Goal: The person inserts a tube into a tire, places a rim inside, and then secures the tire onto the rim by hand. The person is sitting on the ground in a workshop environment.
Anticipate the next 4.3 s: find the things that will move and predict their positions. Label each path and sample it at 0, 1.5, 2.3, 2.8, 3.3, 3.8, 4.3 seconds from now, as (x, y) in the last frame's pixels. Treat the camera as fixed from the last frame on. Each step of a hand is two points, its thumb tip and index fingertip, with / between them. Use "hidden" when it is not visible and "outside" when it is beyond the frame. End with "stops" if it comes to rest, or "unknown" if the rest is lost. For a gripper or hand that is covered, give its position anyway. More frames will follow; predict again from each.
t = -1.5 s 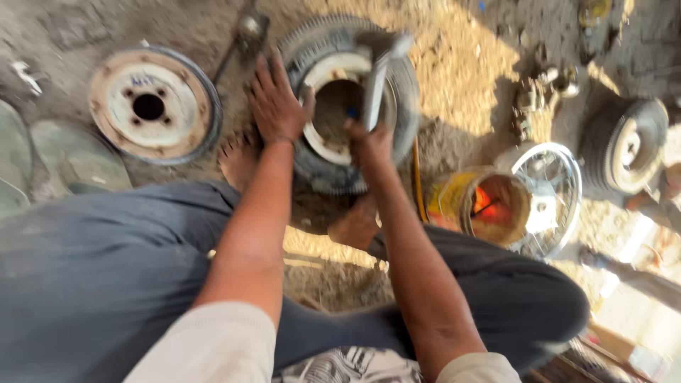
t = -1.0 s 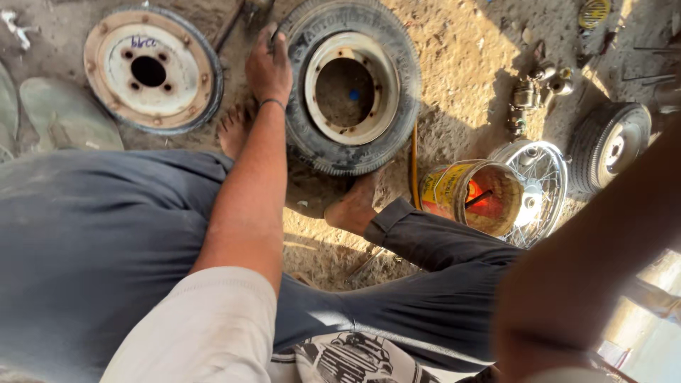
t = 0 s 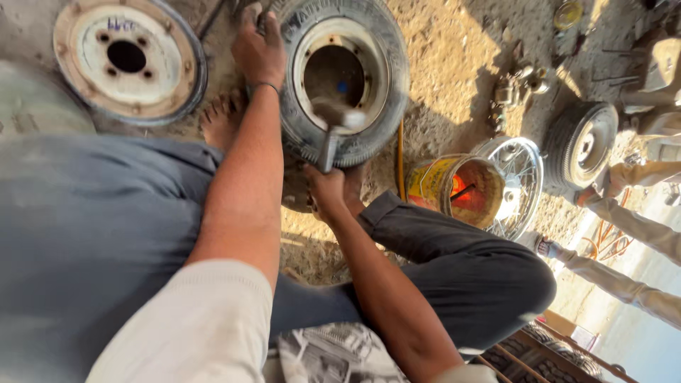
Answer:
black tire with cream rim ring: (336, 74) (342, 64) (345, 67) (349, 78) (418, 99) (464, 124) (474, 126)
cream rim disc marked 2299: (128, 57) (128, 57) (128, 57) (128, 57) (128, 57) (128, 57) (139, 41)
metal-handled hammer: (331, 136) (388, 72) (401, 158) (407, 153) hidden hidden hidden
left hand: (272, 16)/(260, 3) (302, 44)/(288, 1) (306, 40)/(281, 1) (246, 16)/(259, 36) (299, 28)/(300, 36) (191, 15)/(167, 15) (190, 15)/(168, 6)
right hand: (344, 154)/(342, 155) (379, 107)/(385, 112) (382, 155)/(378, 163) (361, 100)/(373, 95) (417, 104)/(449, 71) (481, 139)/(493, 103) (500, 130)/(508, 94)

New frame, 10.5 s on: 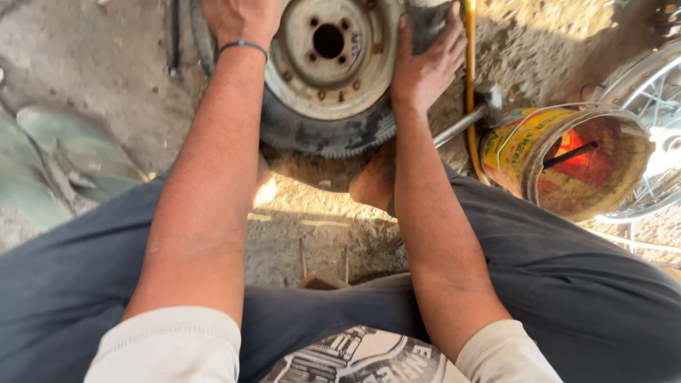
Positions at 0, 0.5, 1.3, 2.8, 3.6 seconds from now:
black tire with cream rim ring: (328, 51) (325, 52) (327, 37) (324, 59) (323, 51)
right hand: (401, 25)/(452, 13) (396, 32)/(449, 18) outside (285, 58)/(290, 53) (281, 53)/(282, 45)

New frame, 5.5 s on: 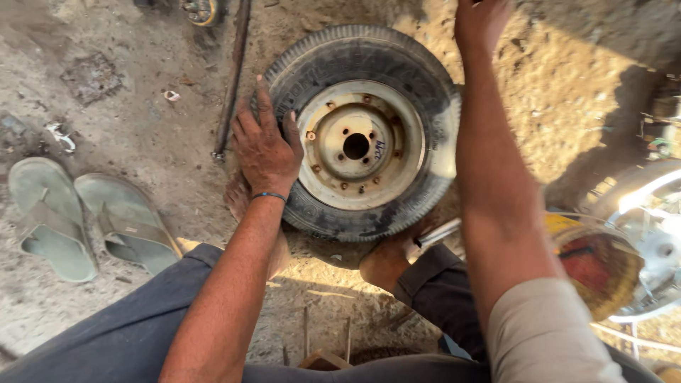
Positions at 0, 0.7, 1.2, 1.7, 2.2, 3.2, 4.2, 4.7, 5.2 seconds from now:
black tire with cream rim ring: (356, 133) (363, 129) (358, 138) (340, 145) (340, 147) (342, 146) (343, 141) (347, 143) (348, 143)
left hand: (290, 114)/(257, 81) (293, 113)/(263, 79) (289, 110)/(258, 84) (278, 111)/(248, 91) (278, 112)/(247, 89) (285, 115)/(250, 93) (283, 116)/(252, 84) (285, 112)/(253, 87) (285, 113)/(256, 88)

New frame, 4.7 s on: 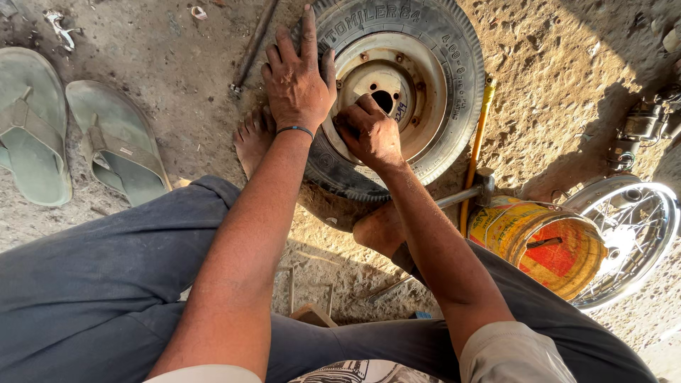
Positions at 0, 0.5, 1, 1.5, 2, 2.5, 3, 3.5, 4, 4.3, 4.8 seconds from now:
black tire with cream rim ring: (384, 96) (386, 96) (386, 97) (386, 96) (389, 97) (389, 96) (377, 99) (385, 84) (390, 83) (388, 85) (370, 92)
left hand: (327, 53)/(306, 16) (327, 53)/(308, 17) (327, 52)/(307, 16) (327, 52)/(308, 14) (329, 51)/(307, 12) (328, 51)/(308, 10) (324, 60)/(304, 18) (327, 54)/(308, 3) (325, 53)/(305, 4) (321, 51)/(304, 7) (366, 53)/outside
right hand: (338, 124)/(341, 114) (340, 126)/(341, 114) (340, 126)/(341, 114) (339, 126)/(340, 113) (339, 123)/(343, 113) (340, 126)/(345, 116) (448, 22)/(440, 27) outside (514, 8)/(521, 18) (525, 9)/(530, 28) (444, 153)/(444, 149)

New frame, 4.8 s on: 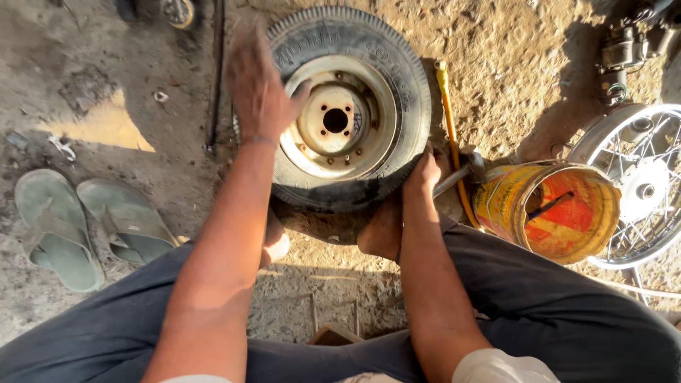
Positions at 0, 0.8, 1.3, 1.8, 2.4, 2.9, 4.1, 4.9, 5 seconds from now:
black tire with cream rim ring: (333, 110) (327, 123) (327, 126) (326, 125) (329, 123) stops
left hand: (309, 79)/(253, 21) (263, 110)/(218, 111) (269, 111)/(221, 108) stops
right hand: (432, 142)/(432, 138) (295, 132)/(296, 125) (291, 143)/(290, 137) (297, 134)/(292, 124) (292, 142)/(289, 131) stops

